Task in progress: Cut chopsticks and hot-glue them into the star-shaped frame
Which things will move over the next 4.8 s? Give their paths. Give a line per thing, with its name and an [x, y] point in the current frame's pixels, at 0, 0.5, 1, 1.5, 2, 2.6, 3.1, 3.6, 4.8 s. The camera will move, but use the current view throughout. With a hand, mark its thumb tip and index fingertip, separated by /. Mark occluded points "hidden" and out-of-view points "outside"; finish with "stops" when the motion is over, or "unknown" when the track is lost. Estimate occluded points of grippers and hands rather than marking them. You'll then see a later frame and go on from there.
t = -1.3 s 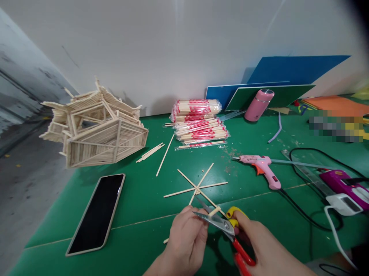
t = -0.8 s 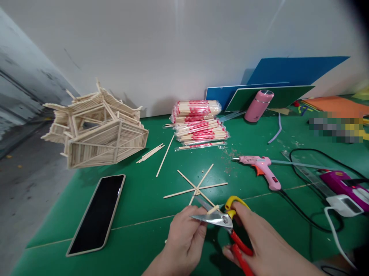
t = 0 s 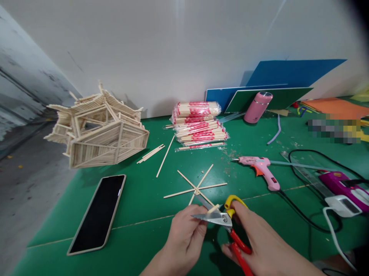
scissors with red and yellow handles: [229, 224] [232, 230] [232, 229] [234, 234] [234, 233] [232, 227] [232, 228] [232, 226] [228, 219]
long wooden chopstick: [195, 223] [196, 225] [197, 227] [199, 230] [198, 227] [197, 225] [198, 225] [198, 224] [194, 217]
left hand: [204, 220]/[214, 224] [206, 223]/[216, 231] [210, 223]/[217, 237] [213, 227]/[223, 235] [211, 222]/[220, 231] [205, 222]/[215, 230] [207, 222]/[216, 231] [209, 220]/[216, 232] [204, 214]/[213, 216]
right hand: [228, 248]/[227, 215] [233, 256]/[227, 230] [232, 256]/[230, 227] [236, 259]/[233, 233] [240, 255]/[234, 235] [231, 254]/[229, 217] [233, 253]/[230, 230] [233, 252]/[232, 224] [227, 242]/[228, 218]

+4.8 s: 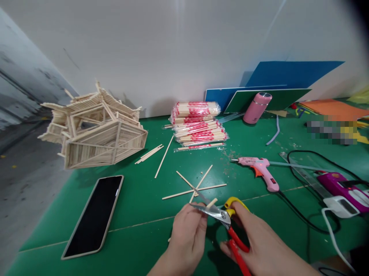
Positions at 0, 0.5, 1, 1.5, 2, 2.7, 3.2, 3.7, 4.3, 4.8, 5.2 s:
scissors with red and yellow handles: [228, 222] [231, 224] [232, 226] [233, 229] [234, 229] [229, 214] [232, 218] [234, 227] [226, 209] [221, 206] [223, 208]
long wooden chopstick: [193, 219] [197, 224] [197, 224] [197, 232] [199, 229] [198, 215] [199, 223] [196, 240] [195, 209] [189, 200] [187, 202]
left hand: [204, 216]/[213, 219] [208, 219]/[215, 230] [210, 218]/[217, 230] [213, 228]/[213, 242] [213, 225]/[214, 238] [208, 208]/[216, 215] [215, 217]/[215, 227] [213, 220]/[212, 235] [210, 211]/[201, 184] [211, 192]/[211, 180] [213, 196]/[215, 182]
right hand: [227, 245]/[228, 220] [232, 251]/[232, 222] [236, 247]/[236, 233] [236, 253]/[234, 227] [238, 248]/[235, 234] [229, 238]/[231, 216] [237, 249]/[232, 212] [241, 247]/[238, 232] [228, 221]/[228, 214] [221, 214]/[222, 201] [224, 222]/[224, 208]

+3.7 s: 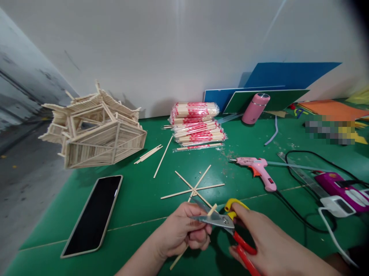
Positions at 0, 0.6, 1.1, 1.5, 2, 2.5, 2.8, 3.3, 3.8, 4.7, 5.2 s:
scissors with red and yellow handles: [231, 225] [223, 208] [218, 205] [220, 207] [224, 195] [241, 183] stops
long wooden chopstick: [193, 238] [192, 208] [186, 199] [184, 201] [192, 198] [150, 200] [164, 203] [156, 205] [152, 207] stops
short chopstick piece: hidden hidden hidden [211, 188] [213, 186] [189, 192] [198, 207] [197, 203] [198, 200] [195, 197] [195, 196]
left hand: [208, 218]/[208, 234] [206, 210]/[198, 183] [207, 191]/[208, 180] [210, 195]/[211, 182] [209, 193]/[213, 182] [188, 196]/[188, 194] [196, 208]/[196, 209] [191, 208]/[191, 199] [185, 204]/[187, 203] [190, 201]/[190, 202] [188, 208]/[194, 199]
right hand: [236, 246]/[234, 231] [225, 220]/[225, 213] [218, 213]/[219, 201] [220, 221]/[221, 207] [223, 201]/[225, 198] [246, 195]/[250, 182] [221, 202]/[216, 195] [205, 204]/[201, 206] [205, 200]/[200, 199] [202, 198]/[198, 193] [201, 196]/[198, 191]

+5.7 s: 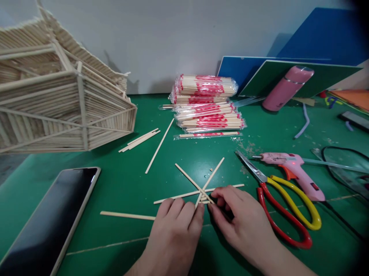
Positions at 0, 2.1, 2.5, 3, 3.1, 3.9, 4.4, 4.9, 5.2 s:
short chopstick piece: [205, 202] [207, 203] [208, 214] [210, 228] [213, 235] [225, 244] [189, 202] [197, 212] [203, 214]
left hand: [194, 220]/[203, 208] [198, 210]/[203, 211] [200, 208]/[204, 211] [207, 232]/[206, 238] [211, 239]/[213, 247] [231, 251]/[224, 250] [192, 209]/[189, 206] [201, 214]/[200, 222] [209, 218]/[209, 227]
right hand: [214, 205]/[211, 200] [358, 178]/[349, 188] unknown

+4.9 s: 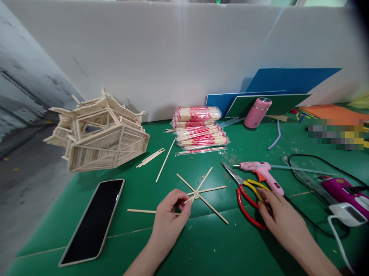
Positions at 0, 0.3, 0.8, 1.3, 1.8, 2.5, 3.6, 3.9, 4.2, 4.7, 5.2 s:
scissors with red and yellow handles: [246, 189] [245, 189] [239, 198] [233, 195] [235, 199] [231, 202] [231, 201] [231, 202] [231, 206] [231, 207] [227, 208]
short chopstick piece: [189, 200] [192, 200] [206, 174] [203, 173] [208, 176] [207, 178] [208, 178] [209, 178] [208, 177] [209, 179] hidden
left hand: [191, 201]/[191, 206] [195, 202]/[196, 207] [208, 176]/[207, 177] [204, 175]/[204, 174] [209, 181]/[209, 180] [205, 184]/[212, 181] [204, 184]/[212, 183] [205, 183]/[212, 183] [206, 182]/[214, 183] [207, 184]/[215, 185] [215, 193]/[224, 196]
right hand: [260, 201]/[257, 191] [258, 194]/[257, 195] [240, 227]/[233, 194] [237, 231]/[229, 192] [234, 235]/[229, 202] [228, 225]/[224, 201] [226, 227]/[222, 202] [226, 228]/[222, 204] [223, 229]/[221, 207] [222, 231]/[220, 209] [217, 223]/[219, 213]

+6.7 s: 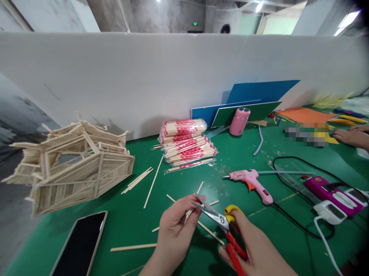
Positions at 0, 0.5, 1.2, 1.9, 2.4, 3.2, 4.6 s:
scissors with red and yellow handles: [227, 227] [227, 229] [227, 235] [229, 237] [237, 225] [230, 229] [227, 229]
left hand: [198, 211]/[205, 207] [197, 212]/[206, 210] [201, 217]/[207, 228] [204, 218]/[209, 230] [202, 211]/[205, 215] [201, 211]/[206, 210] [199, 213]/[207, 213]
right hand: [225, 249]/[225, 218] [222, 251]/[223, 221] [222, 253]/[222, 236] [225, 260]/[223, 238] [228, 233]/[230, 227] [226, 245]/[228, 222] [223, 244]/[225, 222]

